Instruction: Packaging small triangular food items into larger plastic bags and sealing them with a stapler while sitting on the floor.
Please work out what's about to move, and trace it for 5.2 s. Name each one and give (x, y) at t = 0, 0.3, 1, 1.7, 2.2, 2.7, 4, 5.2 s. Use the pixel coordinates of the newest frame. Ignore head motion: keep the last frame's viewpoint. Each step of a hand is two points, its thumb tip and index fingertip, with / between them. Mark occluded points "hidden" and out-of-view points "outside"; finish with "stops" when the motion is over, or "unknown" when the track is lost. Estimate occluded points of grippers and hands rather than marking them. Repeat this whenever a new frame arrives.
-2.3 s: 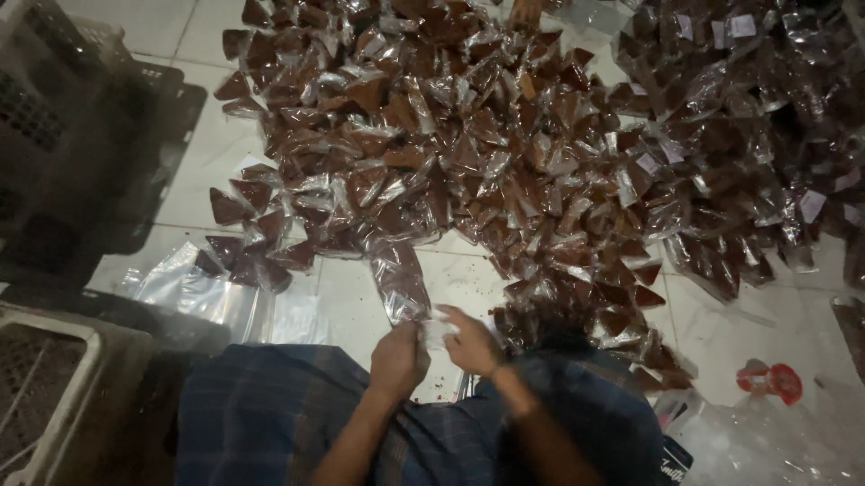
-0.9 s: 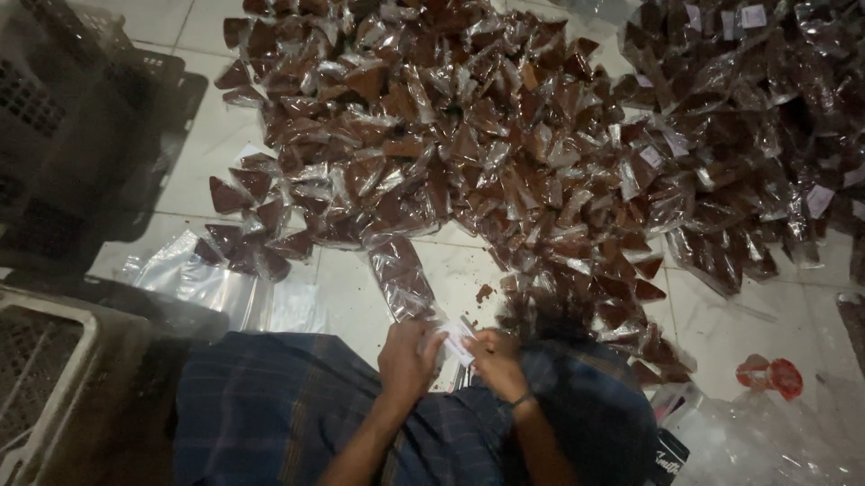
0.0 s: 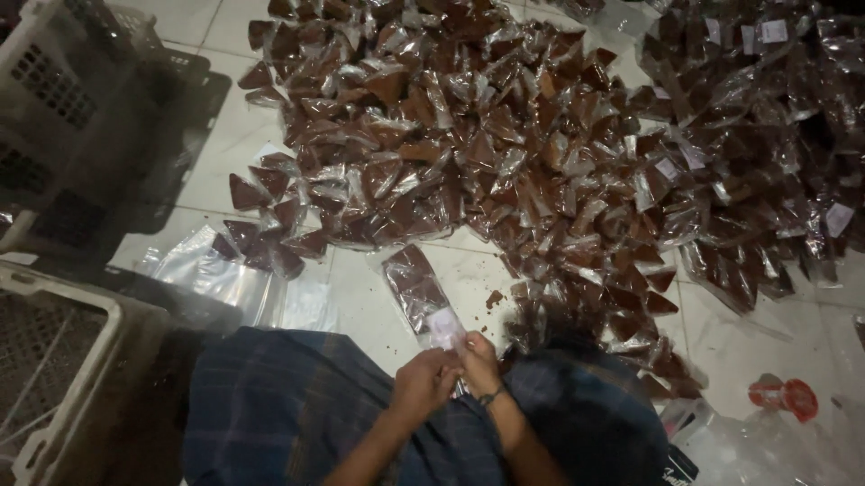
clear plastic bag of brown triangular snacks: (420, 297) (419, 304) (426, 305) (418, 284) (426, 274) (415, 275) (415, 275) (426, 290)
small white paper label: (445, 327) (428, 309) (427, 308) hidden hidden (419, 282) (419, 282) (428, 290)
wrapped brown triangular snack: hidden hidden hidden hidden (539, 200) (443, 292) (463, 321) (509, 311)
wrapped brown triangular snack: hidden hidden hidden hidden hidden (535, 205) (498, 318) (512, 316)
left hand: (455, 373)/(456, 367) (459, 386)/(465, 382) (419, 294)/(403, 266) (438, 310)/(419, 272) (448, 290)/(429, 262) (423, 270)/(448, 269) (443, 290)/(475, 285) (458, 352)/(451, 327)
right hand: (454, 340)/(455, 340) (436, 320)/(455, 316) (432, 321)/(447, 327) (455, 334)/(444, 313) (531, 215)/(543, 201) (525, 214)/(545, 203) (503, 331)/(511, 303) (504, 333)/(502, 296)

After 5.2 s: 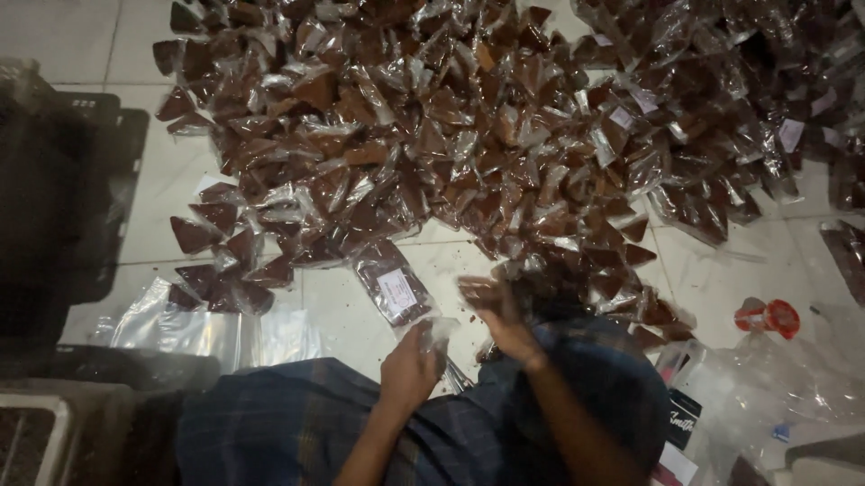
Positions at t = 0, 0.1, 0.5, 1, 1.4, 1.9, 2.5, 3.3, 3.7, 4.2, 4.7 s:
clear plastic bag of brown triangular snacks: (396, 289) (395, 286) (395, 288) (393, 288) (393, 292) (385, 290) (436, 376) (435, 368) (429, 370) (427, 368) (440, 370)
small white paper label: (396, 290) (395, 288) (395, 287) (392, 287) (389, 289) (380, 284) hidden hidden hidden hidden hidden
wrapped brown triangular snack: (480, 293) (486, 304) (460, 351) (441, 343) hidden hidden hidden hidden hidden hidden hidden
wrapped brown triangular snack: (484, 297) (490, 308) (467, 352) (446, 344) hidden hidden hidden hidden hidden hidden hidden
left hand: (438, 345)/(427, 321) (433, 351)/(425, 325) (425, 356)/(429, 323) (442, 362)/(446, 322) (439, 377)/(455, 354) (419, 359)/(391, 322) (426, 355)/(429, 280) (439, 338)/(441, 345) (431, 326)/(437, 338) (429, 322)/(434, 339) (445, 327)/(451, 336)
right hand: (480, 315)/(470, 280) (490, 329)/(479, 297) (475, 365)/(465, 329) (445, 356)/(438, 336) (437, 335)/(444, 322) (448, 343)/(458, 314) (436, 407)/(430, 368) (447, 388)/(434, 356) (467, 343)/(487, 351) (474, 369)/(480, 375) (447, 401)/(447, 374)

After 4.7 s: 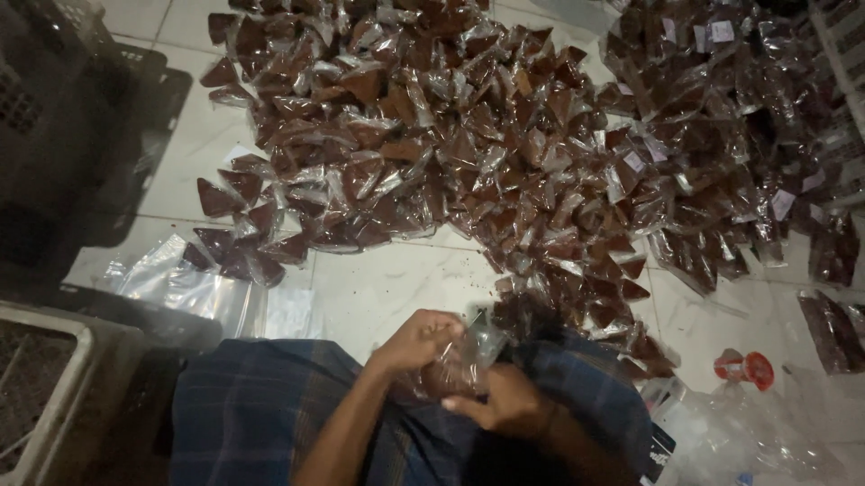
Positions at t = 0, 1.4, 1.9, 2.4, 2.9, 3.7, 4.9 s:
clear plastic bag of brown triangular snacks: (446, 371) (445, 363) (448, 373) (454, 365) (454, 362) (462, 363) (457, 368)
metal stapler: hidden (476, 326) (476, 326) (476, 326) (476, 326) (476, 326) (510, 294)
left hand: (462, 329)/(465, 339) (445, 351)/(440, 351) (441, 376)/(433, 374) (464, 375)/(462, 362) (461, 353)/(463, 350) (466, 352)/(453, 321) (454, 355)/(454, 363)
right hand: (455, 401)/(454, 375) (515, 339)/(495, 341) (482, 361)/(469, 369) (517, 318)/(530, 336) (471, 346)/(477, 348) (477, 353)/(475, 344) (491, 324)/(494, 291)

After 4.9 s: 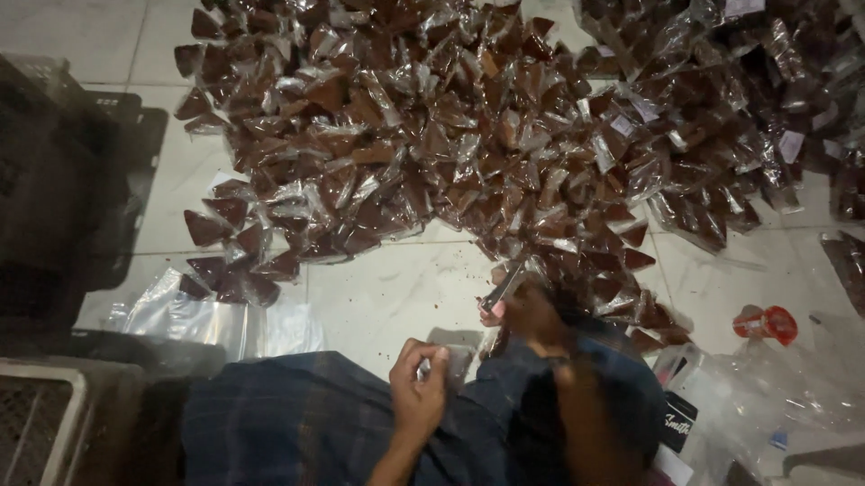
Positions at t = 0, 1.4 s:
clear plastic bag of brown triangular snacks: (450, 367) (418, 361)
metal stapler: (503, 286) (461, 303)
left hand: (445, 355)/(447, 362) (364, 321)/(369, 327)
right hand: (488, 318)/(487, 286) (432, 401)/(457, 339)

